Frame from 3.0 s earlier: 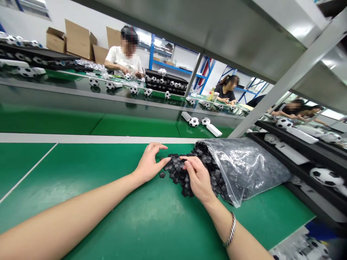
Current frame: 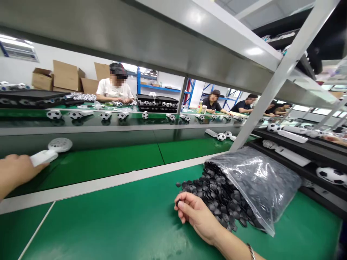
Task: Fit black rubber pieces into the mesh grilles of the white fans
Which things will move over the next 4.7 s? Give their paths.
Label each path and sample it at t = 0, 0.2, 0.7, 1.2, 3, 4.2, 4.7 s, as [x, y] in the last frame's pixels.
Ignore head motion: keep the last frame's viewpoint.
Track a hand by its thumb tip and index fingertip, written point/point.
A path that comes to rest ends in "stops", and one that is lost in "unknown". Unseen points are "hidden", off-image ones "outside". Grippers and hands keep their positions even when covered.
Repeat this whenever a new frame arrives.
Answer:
white handheld fan: hidden hidden [128, 216] [148, 233] hidden [147, 221] [148, 220]
black rubber pentagon piece: [179, 204] [177, 206] [172, 207] [166, 208] hidden [151, 210] [151, 212]
black rubber pentagon piece: hidden hidden hidden hidden hidden [179, 207] [166, 216]
right hand: [177, 203]/[176, 203] [176, 205]/[174, 204] [174, 193]/[171, 194] [169, 207]/[167, 207] [181, 192]/[178, 191] [178, 200]/[179, 200] [168, 216]/[169, 216]

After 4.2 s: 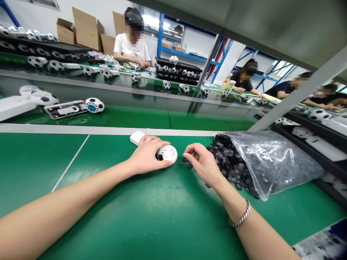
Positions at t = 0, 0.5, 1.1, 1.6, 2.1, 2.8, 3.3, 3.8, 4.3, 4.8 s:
white handheld fan: [159, 149] [160, 148] [160, 148] [162, 149] [167, 151] [167, 150] [168, 152] [167, 150] [168, 146] [174, 148]
black rubber pentagon piece: [184, 159] [172, 162] [171, 161] [168, 164] [161, 164] [161, 162] [159, 162] [157, 160] hidden hidden
black rubber pentagon piece: hidden hidden hidden hidden [185, 159] [173, 164] [170, 165] [166, 162] [160, 159] [158, 158]
black rubber pentagon piece: hidden hidden hidden hidden hidden hidden hidden hidden [186, 151] [178, 152]
left hand: [172, 163]/[171, 146] [172, 166]/[173, 146] [171, 168]/[174, 148] [174, 173]/[176, 148] [166, 172]/[177, 151] [171, 169]/[177, 152] [173, 169]/[177, 154] [168, 168]/[175, 150] [165, 159]/[170, 147] [164, 161]/[172, 148]
right hand: [185, 154]/[185, 154] [174, 162]/[175, 163] [176, 158]/[176, 151] [187, 160]/[185, 159] [185, 155]/[184, 154] [177, 162]/[173, 163] [193, 144]/[192, 145] [195, 152]/[192, 155] [187, 152]/[184, 150] [182, 156]/[177, 152]

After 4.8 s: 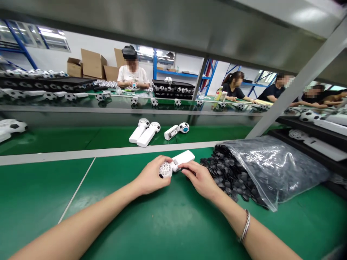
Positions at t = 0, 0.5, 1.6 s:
black rubber pentagon piece: [179, 168] [171, 180] [169, 178]
left hand: [167, 179]/[173, 164] [165, 182]/[176, 166] [170, 185]/[175, 166]
right hand: [184, 171]/[179, 168] [175, 180]/[173, 181] [172, 173]/[179, 174]

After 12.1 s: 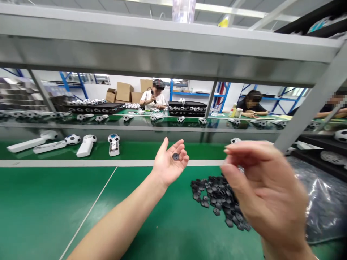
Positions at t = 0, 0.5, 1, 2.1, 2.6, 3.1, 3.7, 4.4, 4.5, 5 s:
white handheld fan: [34, 142] [34, 142] [34, 142] [34, 142] [34, 142] [34, 142] [34, 142] [34, 142] [34, 142] [114, 139]
black rubber pentagon piece: [176, 157] [177, 162] hidden [175, 177] [179, 170] [172, 171] [179, 164] [189, 155] [190, 155] [187, 158]
left hand: [169, 140]/[181, 141] [162, 135]/[184, 135] [168, 136]/[194, 138] [193, 151]/[191, 141] [194, 157]/[193, 148] unknown

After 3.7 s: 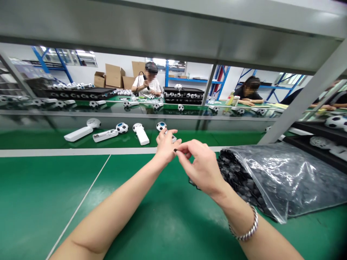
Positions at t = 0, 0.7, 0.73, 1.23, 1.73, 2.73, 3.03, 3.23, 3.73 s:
white handheld fan: [83, 131] [83, 131] [83, 131] [106, 129] [123, 142] [165, 176] [165, 177] [165, 177] [169, 178]
black rubber pentagon piece: [176, 150] [187, 141] [187, 141] [185, 144] [186, 164] [175, 184] stops
left hand: [180, 142]/[178, 133] [141, 133]/[136, 129] [136, 132]/[131, 128] [110, 137]/[101, 134] [120, 151]/[119, 150] [180, 186]/[176, 168] [177, 188]/[176, 167] stops
right hand: [180, 154]/[177, 154] [192, 143]/[188, 142] [192, 143]/[189, 142] [190, 146]/[186, 145] [190, 163]/[188, 164] [178, 185]/[179, 186] [177, 186]/[181, 182] [177, 186]/[180, 167] [177, 184]/[180, 169]

